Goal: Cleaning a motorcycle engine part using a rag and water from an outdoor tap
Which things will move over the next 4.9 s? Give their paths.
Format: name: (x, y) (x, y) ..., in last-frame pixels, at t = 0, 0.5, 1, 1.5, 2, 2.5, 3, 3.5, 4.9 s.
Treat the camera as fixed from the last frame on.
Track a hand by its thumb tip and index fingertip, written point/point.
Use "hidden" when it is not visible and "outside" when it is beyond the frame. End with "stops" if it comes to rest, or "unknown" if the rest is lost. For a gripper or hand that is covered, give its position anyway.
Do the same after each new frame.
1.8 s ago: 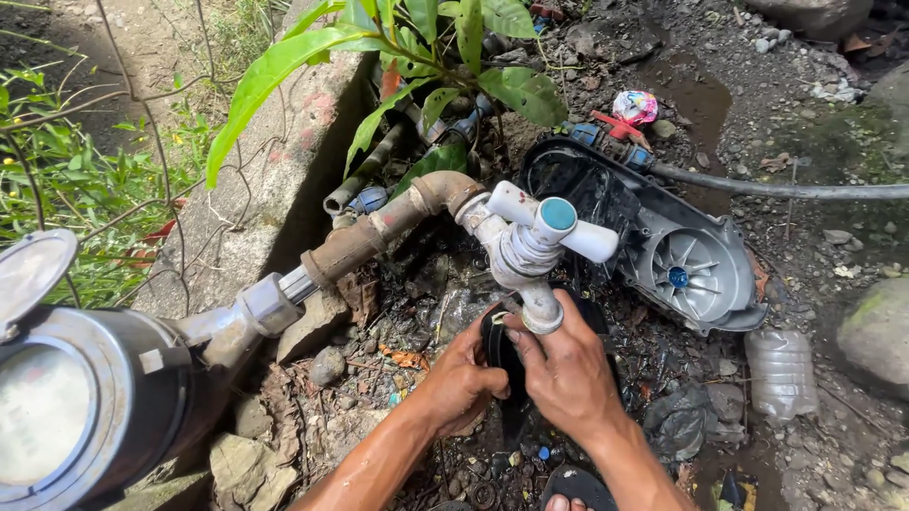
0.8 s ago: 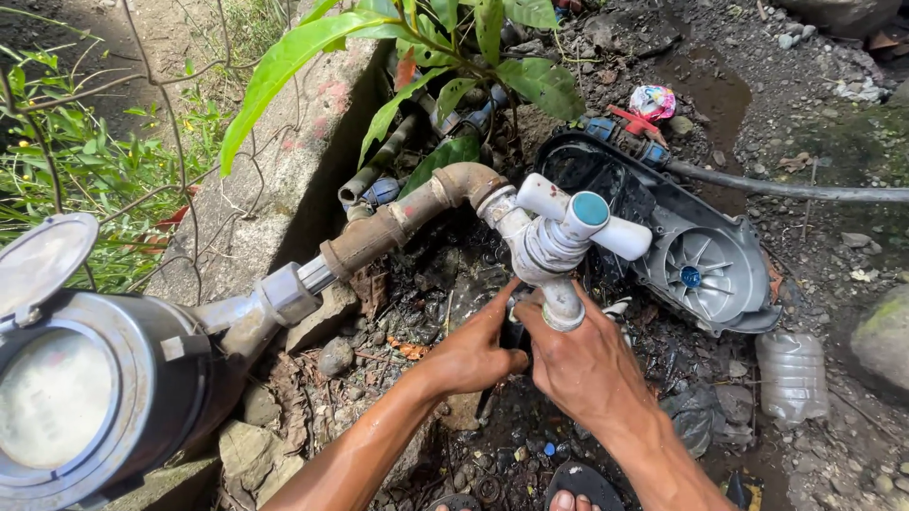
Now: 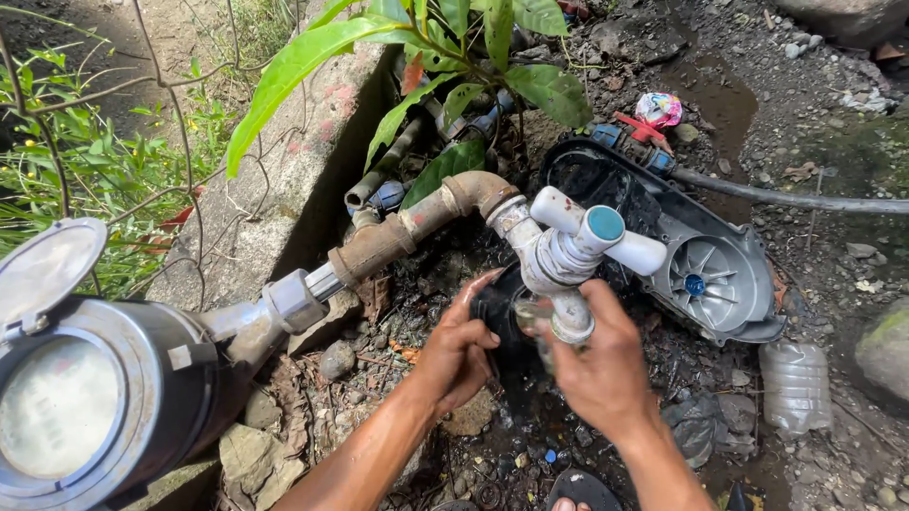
black plastic engine part: (511, 334) (535, 361) (524, 361) (519, 352) (512, 352) (511, 353) (514, 354) (511, 356) (503, 371)
dirty pale rag: (537, 321) hidden hidden hidden (523, 321) (516, 319) (511, 318) (506, 316) (566, 414)
left hand: (491, 349)/(501, 273) (521, 368)/(520, 293) (512, 373)/(506, 298) (516, 375)/(504, 292) (509, 373)/(501, 288) (503, 370)/(501, 284) (505, 369)/(505, 281) (509, 362)/(506, 277) (496, 273)/(511, 300)
right hand: (547, 324)/(538, 307) (544, 306)/(543, 288) (531, 309)/(537, 282) (525, 316)/(531, 313) (535, 323)/(529, 316) (531, 325)/(519, 318) (532, 330)/(524, 321) (532, 318)/(532, 309) (512, 325)/(508, 319)

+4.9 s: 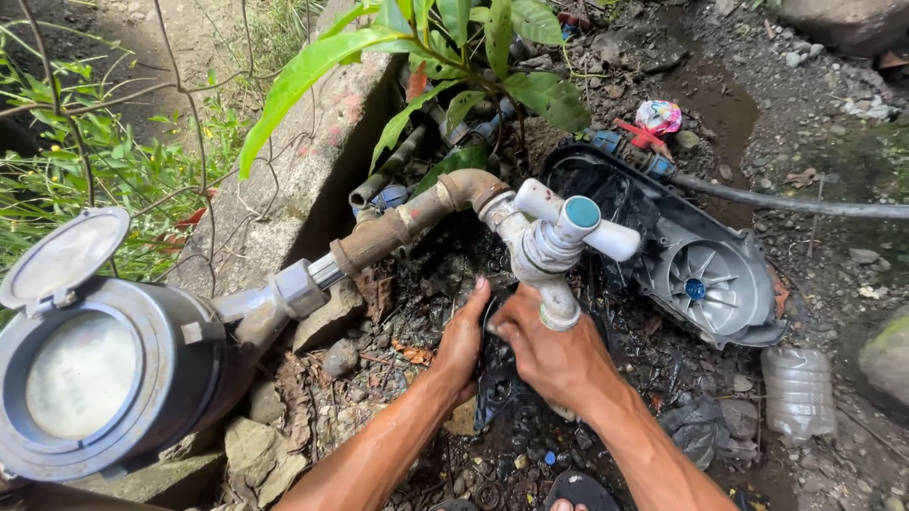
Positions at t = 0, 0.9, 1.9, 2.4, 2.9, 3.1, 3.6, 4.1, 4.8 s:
black plastic engine part: (500, 366) (499, 346) (600, 299) (625, 326) (611, 308) (621, 310) (636, 316) (601, 298) (594, 289)
dirty pale rag: (560, 407) hidden hidden hidden hidden hidden hidden (512, 332) hidden
left hand: (492, 270)/(508, 298) (488, 255)/(505, 281) (512, 257)/(538, 270) (517, 254)/(537, 260) (510, 242)/(532, 251) (505, 252)/(543, 268) (528, 275)/(547, 280) (481, 258)/(518, 248) (470, 248)/(526, 235)
right hand: (507, 321)/(504, 315) (505, 310)/(503, 303) (530, 321)/(525, 314) (534, 301)/(538, 276) (519, 312)/(525, 311) (536, 301)/(535, 283) (547, 313)/(548, 300) (517, 333)/(517, 325) (530, 342)/(518, 321)

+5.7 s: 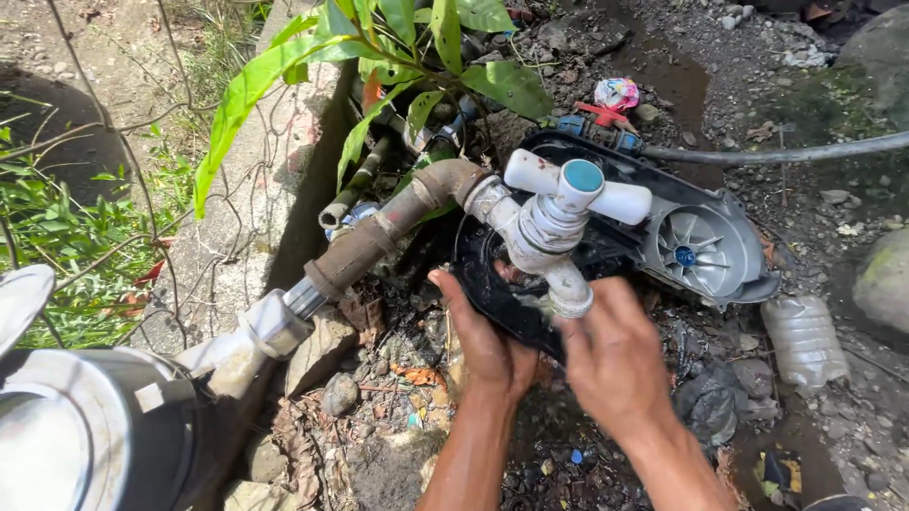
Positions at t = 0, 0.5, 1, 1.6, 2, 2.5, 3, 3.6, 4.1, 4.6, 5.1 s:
black plastic engine part: (518, 291) (506, 287) (497, 284) (491, 287) (503, 281) (513, 280) (477, 273) (509, 281) (469, 276) (512, 278) (494, 275)
dirty pale rag: (543, 305) (537, 318) (527, 393) (560, 349) (530, 394) (530, 349) (529, 304) (523, 337) (519, 364) (550, 315) (566, 346)
left hand: (432, 275)/(495, 252) (447, 264)/(506, 248) (451, 248)/(505, 250) (410, 258)/(470, 267) (453, 246)/(508, 238) (465, 212)/(509, 237) (406, 239)/(469, 254) (477, 243)/(494, 284) (394, 269)/(481, 275) (470, 226)/(521, 243) (447, 241)/(504, 245)
right hand: (564, 320)/(560, 305) (553, 332)/(549, 312) (526, 321)/(519, 316) (561, 314)/(554, 307) (531, 322)/(524, 320) (531, 311)/(527, 280) (540, 318)/(547, 295) (548, 332)/(531, 309) (518, 309)/(518, 302) (549, 317)/(556, 308) (528, 319)/(522, 320)

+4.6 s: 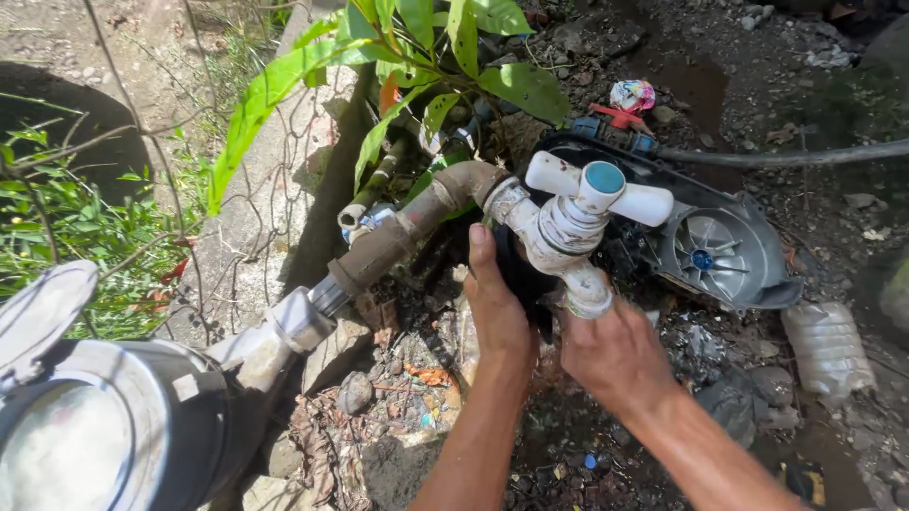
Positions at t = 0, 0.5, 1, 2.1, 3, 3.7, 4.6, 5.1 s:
black plastic engine part: (523, 277) (504, 273) (493, 288) (505, 276) (523, 269) (513, 272) (528, 278) (488, 283)
dirty pale rag: (560, 315) (576, 346) (591, 375) (531, 383) (529, 319) (512, 358) (519, 330) (526, 323)
left hand: (482, 225)/(532, 242) (457, 239)/(514, 244) (418, 268)/(484, 291) (448, 245)/(501, 254) (478, 211)/(526, 209) (469, 223)/(502, 244) (489, 235)/(539, 244) (429, 276)/(485, 240)
right hand: (559, 317)/(565, 308) (538, 318)/(531, 319) (597, 336)/(598, 322) (538, 353)/(525, 347) (536, 306)/(527, 287) (526, 334)/(521, 329) (534, 332)/(528, 318) (541, 315)/(541, 311)

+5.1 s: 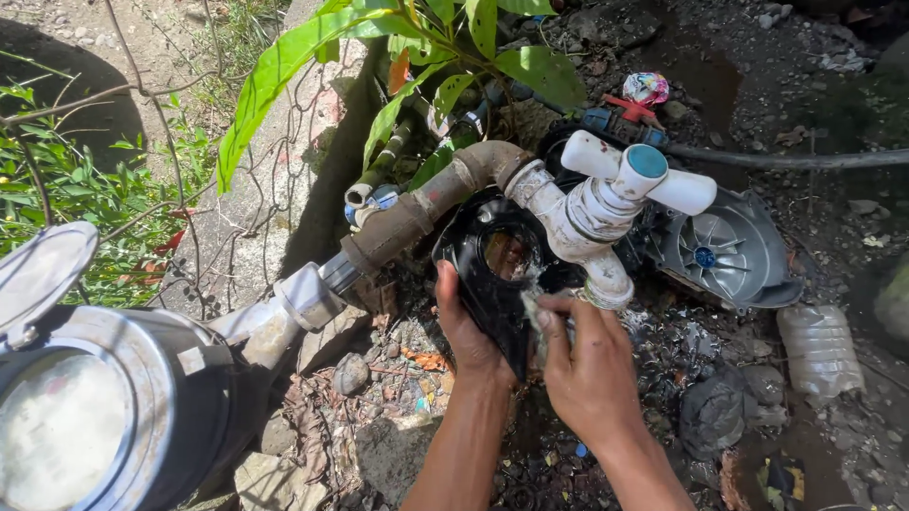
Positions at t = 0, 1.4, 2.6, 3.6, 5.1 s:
black plastic engine part: (504, 277) (509, 296) (514, 303) (516, 330) (527, 320)
dirty pale rag: (538, 319) (564, 320) (567, 313) (527, 330) (564, 348)
left hand: (445, 266)/(502, 233) (463, 307)/(503, 259) (482, 330)/(515, 298) (474, 318)/(529, 294) (490, 301)/(553, 279)
right hand: (555, 312)/(554, 309) (569, 325)/(567, 307) (582, 316)/(570, 300) (543, 332)/(529, 318) (565, 343)/(551, 312)

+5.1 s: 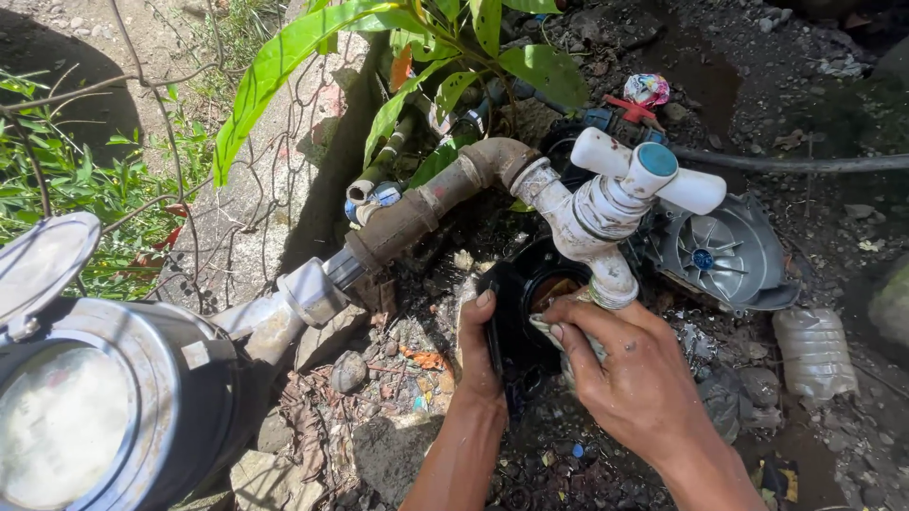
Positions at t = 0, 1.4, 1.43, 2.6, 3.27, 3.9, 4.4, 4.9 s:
black plastic engine part: (523, 315) (550, 302) (550, 307) (536, 284) (536, 277) (543, 272) (525, 297) (530, 306)
dirty pale rag: (560, 343) (609, 357) (610, 357) (573, 337) (567, 339) (581, 342) (579, 353) (572, 320)
left hand: (486, 296)/(548, 275) (516, 272)/(513, 237) (522, 276)/(523, 253) (561, 294)/(564, 293) (555, 287)/(540, 270) (564, 288)/(560, 294) (483, 258)/(503, 262) (493, 280)/(533, 305)
right hand: (560, 338)/(546, 308) (625, 313)/(603, 274) (626, 313)/(602, 275) (603, 312)/(595, 287) (575, 311)/(561, 297) (559, 338)/(578, 279) (580, 319)/(581, 290) (578, 324)/(566, 312)

